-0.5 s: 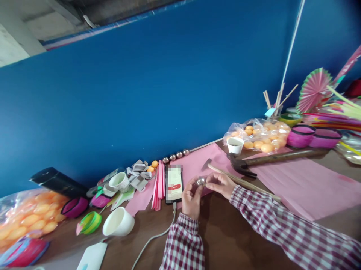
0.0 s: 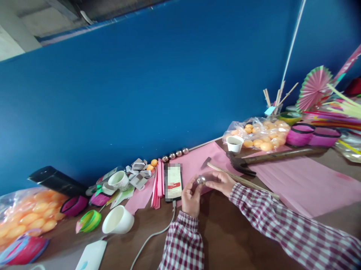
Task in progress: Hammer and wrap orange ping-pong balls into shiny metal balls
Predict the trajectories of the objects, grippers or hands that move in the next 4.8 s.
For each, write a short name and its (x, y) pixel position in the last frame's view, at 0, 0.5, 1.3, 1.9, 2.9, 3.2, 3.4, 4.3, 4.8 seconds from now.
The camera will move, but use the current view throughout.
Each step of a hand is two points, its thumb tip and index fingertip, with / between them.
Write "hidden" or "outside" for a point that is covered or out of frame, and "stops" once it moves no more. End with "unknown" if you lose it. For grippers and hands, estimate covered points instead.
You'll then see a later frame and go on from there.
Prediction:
small wooden-handled hammer: (241, 180) (241, 180) (241, 180) (239, 178) (236, 182) (237, 181) (235, 184) (245, 174) (244, 178)
orange ping-pong ball in a metal shell: (200, 181) (201, 181) (201, 182) (193, 179) (191, 181) (191, 180) (191, 181) (190, 180) (194, 181)
left hand: (202, 185)/(198, 175) (203, 186)/(199, 175) (198, 183)/(199, 176) (188, 181)/(188, 174) (186, 180)/(189, 179) (186, 180)/(188, 177) (186, 181)/(189, 178) (185, 180)/(187, 176) (188, 181)/(189, 176)
right hand: (205, 184)/(202, 176) (205, 183)/(202, 176) (204, 187)/(200, 177) (224, 170)/(219, 168) (214, 175)/(207, 167) (215, 174)/(208, 167) (214, 176)/(206, 169) (222, 168)/(213, 162) (222, 168)/(218, 168)

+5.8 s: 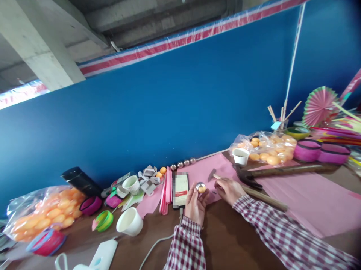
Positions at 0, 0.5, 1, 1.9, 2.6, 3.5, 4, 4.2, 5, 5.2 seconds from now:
orange ping-pong ball in a metal shell: (201, 187) (202, 190) (204, 190) (207, 189) stops
left hand: (198, 190)/(196, 183) (200, 190)/(198, 184) (202, 191)/(199, 185) (207, 193)/(204, 184) (207, 193)/(203, 184) (207, 193)/(203, 183) (208, 193)/(205, 185) stops
right hand: (218, 187)/(217, 189) (213, 189)/(214, 193) (212, 188)/(212, 190) (212, 189)/(213, 193) (212, 191)/(213, 193) (212, 191)/(213, 195) stops

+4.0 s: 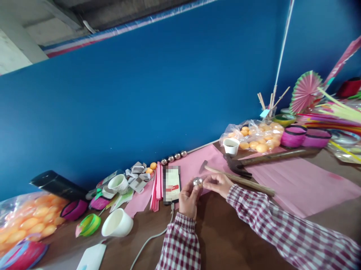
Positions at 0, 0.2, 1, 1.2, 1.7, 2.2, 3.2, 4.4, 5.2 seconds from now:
orange ping-pong ball in a metal shell: (197, 182) (197, 182) (198, 183) (198, 183) (199, 184) (197, 183) (187, 182) stops
left hand: (198, 186)/(195, 177) (198, 186)/(195, 177) (199, 187)/(196, 178) (199, 187)/(196, 177) (200, 187)/(196, 177) (198, 185)/(199, 179) (184, 182)/(184, 178) (185, 183)/(184, 176) (188, 183)/(184, 176)
right hand: (202, 184)/(204, 185) (202, 184)/(204, 185) (204, 186)/(204, 181) (203, 186)/(201, 179) (202, 185)/(201, 180) (200, 185)/(200, 182) (211, 175)/(204, 167) (212, 177)/(202, 168) (210, 179)/(201, 169)

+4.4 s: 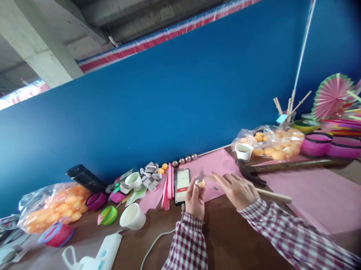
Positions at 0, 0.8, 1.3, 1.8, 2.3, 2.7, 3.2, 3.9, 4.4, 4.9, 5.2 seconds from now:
small wooden-handled hammer: (246, 188) (245, 188) (245, 187) (243, 187) (256, 181) (255, 182) (254, 187) stops
orange ping-pong ball in a metal shell: (200, 184) (200, 183) (201, 184) (201, 184) (204, 186) (205, 188) (204, 187) (203, 187) (203, 187) (208, 189) (207, 187)
left hand: (197, 185)/(195, 178) (199, 185)/(195, 177) (198, 185)/(194, 178) (197, 185)/(195, 178) (198, 185)/(200, 180) (199, 185)/(201, 180) (198, 185)/(200, 180) (198, 185)/(200, 182) (199, 185)/(200, 183) (204, 187)/(204, 181) (203, 186)/(202, 179)
right hand: (223, 181)/(214, 171) (221, 182)/(213, 172) (222, 181)/(213, 172) (220, 184)/(211, 174) (231, 174)/(222, 167) (231, 175)/(223, 171) (230, 174)/(225, 172) (216, 185)/(217, 188) (216, 185)/(218, 187) (217, 185)/(220, 187) (218, 182)/(218, 184)

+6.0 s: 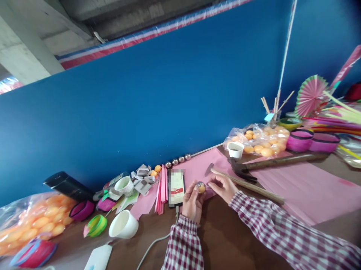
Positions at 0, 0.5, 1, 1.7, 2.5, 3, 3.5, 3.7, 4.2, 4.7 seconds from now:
left hand: (197, 187)/(196, 180) (198, 187)/(196, 180) (200, 187)/(198, 180) (202, 189)/(199, 180) stops

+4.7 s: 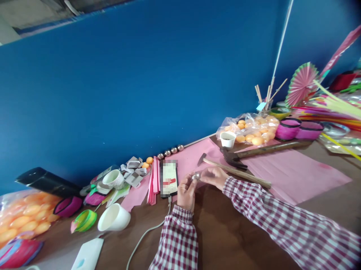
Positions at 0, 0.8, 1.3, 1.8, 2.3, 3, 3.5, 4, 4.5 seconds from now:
small wooden-handled hammer: (236, 172) (236, 172) (236, 172) (238, 174) (229, 174) (230, 176) (230, 176) (230, 175) (226, 177)
orange ping-pong ball in a metal shell: (196, 177) (195, 178) (194, 179) (188, 175) stops
left hand: (197, 179)/(195, 172) (193, 178)/(192, 173) (192, 177)/(191, 174) (185, 176)/(183, 170) (186, 176)/(183, 170) (189, 176)/(183, 168) (190, 177)/(183, 168) (191, 178)/(183, 169) (190, 176)/(185, 171)
right hand: (199, 178)/(202, 178) (198, 180)/(197, 174) (200, 177)/(197, 172) (218, 163)/(211, 162) (209, 169)/(201, 161) (210, 169)/(200, 162) (209, 170)/(200, 161) (208, 170)/(200, 161) (208, 173)/(197, 165)

